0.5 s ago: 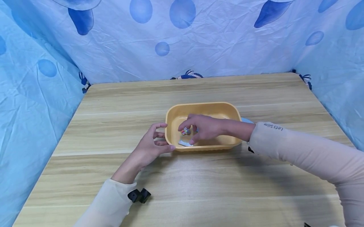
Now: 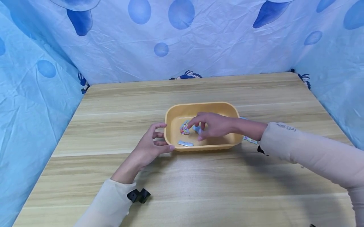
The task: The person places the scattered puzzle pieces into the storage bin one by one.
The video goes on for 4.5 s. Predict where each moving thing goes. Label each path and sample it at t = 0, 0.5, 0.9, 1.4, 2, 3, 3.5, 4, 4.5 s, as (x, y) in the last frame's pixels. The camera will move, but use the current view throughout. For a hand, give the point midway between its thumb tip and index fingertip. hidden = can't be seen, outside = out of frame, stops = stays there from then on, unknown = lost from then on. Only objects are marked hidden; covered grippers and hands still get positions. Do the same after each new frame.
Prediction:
right hand: (190, 135) (197, 129) (204, 124) (212, 118) (229, 106) (244, 108) (241, 117) (239, 120) (241, 121)

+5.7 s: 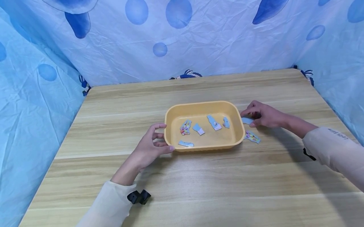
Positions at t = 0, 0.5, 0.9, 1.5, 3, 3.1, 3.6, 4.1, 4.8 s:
wide plain blue puzzle piece: (247, 120) (248, 120) (249, 121) (248, 121) (258, 108) (258, 107) (253, 104) (237, 106) (216, 115)
right hand: (244, 121) (244, 121) (245, 121) (245, 123) (253, 106) (253, 105) (249, 102) (234, 104) (213, 114)

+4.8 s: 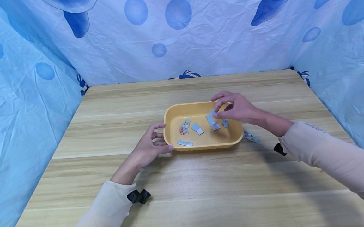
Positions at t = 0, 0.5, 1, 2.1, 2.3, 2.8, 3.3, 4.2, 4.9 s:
wide plain blue puzzle piece: (216, 115) (208, 124) (202, 134) (204, 140) stops
right hand: (213, 114) (205, 125) (200, 136) (208, 120) (212, 119) (227, 111) (237, 109) (256, 119) (249, 133)

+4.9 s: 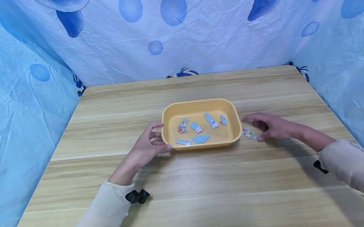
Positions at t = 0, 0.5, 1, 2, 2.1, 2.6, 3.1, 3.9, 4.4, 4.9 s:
multicolored patterned puzzle piece: (250, 134) (250, 134) (250, 133) (251, 122) (252, 120) (255, 112) (249, 109) (229, 116) (223, 120) (219, 124)
right hand: (248, 131) (244, 134) (244, 134) (249, 122) (250, 121) (253, 113) (247, 110) (227, 116) (220, 121) (217, 128)

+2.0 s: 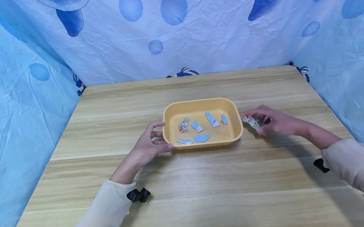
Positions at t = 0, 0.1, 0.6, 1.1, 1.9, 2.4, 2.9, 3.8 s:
multicolored patterned puzzle piece: (251, 122) (252, 120) (255, 113) (250, 110) (229, 116) (223, 120) (219, 125) (218, 133)
right hand: (249, 123) (250, 121) (253, 113) (248, 111) (227, 116) (220, 122) (217, 128) (217, 133)

